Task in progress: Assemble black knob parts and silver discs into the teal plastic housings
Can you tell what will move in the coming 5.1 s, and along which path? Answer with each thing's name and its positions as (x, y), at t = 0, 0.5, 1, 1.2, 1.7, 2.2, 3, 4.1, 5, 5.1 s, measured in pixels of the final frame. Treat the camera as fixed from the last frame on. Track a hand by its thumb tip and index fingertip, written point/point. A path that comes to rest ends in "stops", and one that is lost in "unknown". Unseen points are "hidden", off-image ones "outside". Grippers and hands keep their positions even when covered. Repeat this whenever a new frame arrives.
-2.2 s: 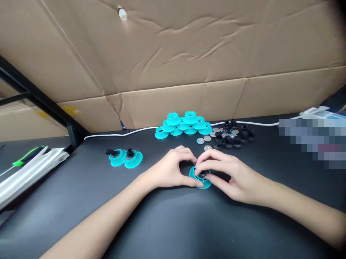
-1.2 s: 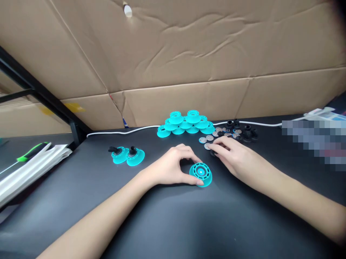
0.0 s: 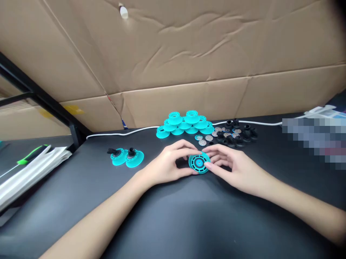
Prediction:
teal plastic housing: (200, 163) (199, 166) (201, 168) (201, 168) (200, 154) (203, 157) (181, 110) stops
silver disc: (200, 163) (199, 167) (199, 170) (199, 171) (199, 172) (199, 172) (199, 172) (198, 170) (195, 163) (196, 162)
left hand: (199, 174)/(205, 156) (193, 171)/(196, 172) (196, 174)/(199, 177) (196, 174)/(200, 177) (194, 154)/(191, 156) (190, 150)/(192, 148) (185, 157)/(189, 151) (187, 157)/(191, 155) (197, 165)/(192, 162) (199, 166)/(194, 162)
right hand: (206, 163)/(203, 154) (210, 177)/(202, 178) (210, 175)/(200, 175) (210, 175)/(201, 176) (212, 165)/(200, 145) (208, 165)/(200, 148) (181, 114)/(180, 106) (201, 173)/(200, 169) (199, 166)/(197, 163) (199, 166)/(197, 163)

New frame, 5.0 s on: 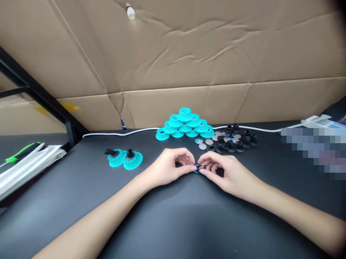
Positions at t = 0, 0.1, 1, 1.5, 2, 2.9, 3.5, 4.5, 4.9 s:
silver disc: (197, 168) (198, 167) (190, 156) (194, 150) stops
teal plastic housing: (133, 161) (133, 161) (133, 161) (133, 161) (138, 157) (179, 174) (197, 177) (200, 181) (200, 181)
black knob: (130, 153) (130, 153) (130, 153) (130, 153) (145, 158) (177, 168) (200, 172) (203, 170) (201, 173)
left hand: (199, 170)/(194, 167) (202, 171)/(196, 167) (186, 158)/(191, 159) (188, 159)/(194, 150) (148, 157)/(138, 146) (179, 184)/(183, 167) (207, 191)/(200, 171) (207, 196)/(200, 176) (208, 194)/(195, 178)
right hand: (201, 172)/(199, 168) (201, 171)/(199, 168) (203, 177)/(202, 177) (202, 178)/(201, 178) (203, 179)/(202, 180) (201, 177)/(204, 177) (200, 178)/(200, 175) (201, 176)/(195, 167) (201, 178)/(193, 174)

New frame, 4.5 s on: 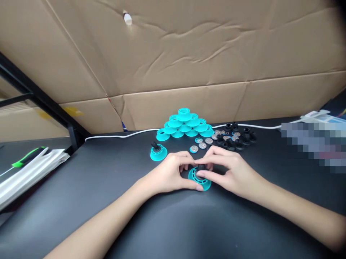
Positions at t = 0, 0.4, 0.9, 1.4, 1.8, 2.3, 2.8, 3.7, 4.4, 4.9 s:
left hand: (207, 193)/(200, 175) (207, 192)/(194, 176) (207, 192)/(197, 178) (203, 191)/(200, 172) (203, 190)/(198, 174) (204, 190)/(194, 178) (204, 190)/(199, 176) (201, 189)/(200, 173) stops
right hand: (200, 174)/(194, 166) (200, 176)/(191, 172) (209, 180)/(205, 188) (205, 170)/(198, 163) (203, 171)/(194, 167) (204, 176)/(189, 175) (209, 183)/(206, 194) (205, 173)/(200, 173) (198, 176)/(194, 168) (199, 179)/(192, 169)

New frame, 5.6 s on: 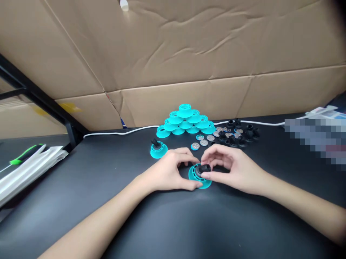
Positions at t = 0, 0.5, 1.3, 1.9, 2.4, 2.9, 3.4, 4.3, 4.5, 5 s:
teal plastic housing: (200, 178) (201, 177) (200, 177) (200, 176) (198, 172) (198, 162) (198, 164) (201, 165) (202, 162) (194, 158)
black knob: (204, 169) (203, 166) (201, 171) (208, 160) (204, 151) (204, 149) stops
silver disc: hidden hidden hidden (201, 172) (198, 169) (197, 162) (199, 165) (199, 167) (200, 171) (200, 171)
left hand: (203, 188)/(203, 170) (203, 187)/(203, 169) (202, 187)/(199, 174) (201, 188)/(203, 169) (198, 182)/(200, 165) (197, 173)/(201, 155) (193, 173)/(199, 165) (194, 169)/(194, 174) (195, 163)/(195, 166) (196, 166)/(203, 151)
right hand: (203, 178)/(203, 163) (201, 172)/(203, 163) (205, 177)/(194, 169) (211, 163)/(202, 159) (207, 150)/(200, 150) (207, 166)/(200, 157) (209, 172)/(200, 171) (207, 178)/(200, 174) (210, 166)/(197, 155) (205, 164)/(198, 151)

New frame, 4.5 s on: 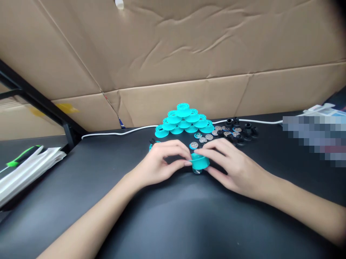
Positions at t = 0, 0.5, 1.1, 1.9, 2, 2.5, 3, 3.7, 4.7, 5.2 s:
teal plastic housing: (200, 161) (192, 158) (175, 143) stops
silver disc: (197, 171) (197, 171) (194, 165) hidden hidden hidden hidden hidden hidden hidden
teal plastic housing: (151, 148) (151, 148) (155, 149) (159, 151) (161, 155) (193, 176) (200, 172) (197, 169) (197, 169) (200, 170)
black knob: (153, 141) (153, 141) (154, 144) (155, 147) (156, 150) (193, 169) (199, 162) (199, 162) (197, 161) (204, 166)
left hand: (192, 163)/(193, 165) (194, 166)/(201, 150) (179, 147)/(176, 138) (167, 152)/(158, 143) (167, 158)/(158, 149) (195, 190)/(186, 171) (206, 182)/(202, 166) (203, 178)/(199, 167) (204, 182)/(201, 163) (203, 179)/(200, 170)
right hand: (208, 165)/(194, 154) (203, 163)/(196, 150) (205, 170)/(194, 173) (194, 144)/(194, 151) (193, 144)/(194, 150) (195, 175)/(188, 167) (198, 165)/(194, 160) (204, 169)/(203, 175) (201, 162)/(190, 159) (203, 173)/(197, 176)

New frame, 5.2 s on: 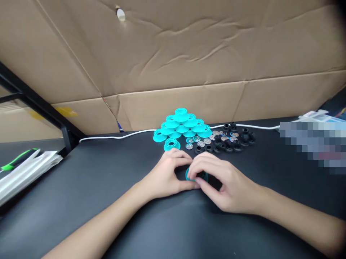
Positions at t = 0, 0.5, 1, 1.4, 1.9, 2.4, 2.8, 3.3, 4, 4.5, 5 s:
left hand: (200, 185)/(196, 176) (201, 190)/(200, 171) (202, 190)/(201, 168) (203, 194)/(196, 179) (200, 190)/(196, 178) (200, 189)/(200, 169) (202, 191)/(200, 171) (201, 189)/(196, 173) (198, 188)/(195, 168) (200, 187)/(193, 169) (200, 185)/(193, 172)
right hand: (199, 180)/(193, 183) (200, 175)/(196, 170) (197, 171)/(194, 164) (197, 178)/(188, 179) (196, 183)/(192, 182) (202, 169)/(194, 167) (198, 169)/(190, 165) (201, 175)/(189, 173) (201, 170)/(194, 167) (196, 172)/(189, 163) (202, 177)/(187, 183)

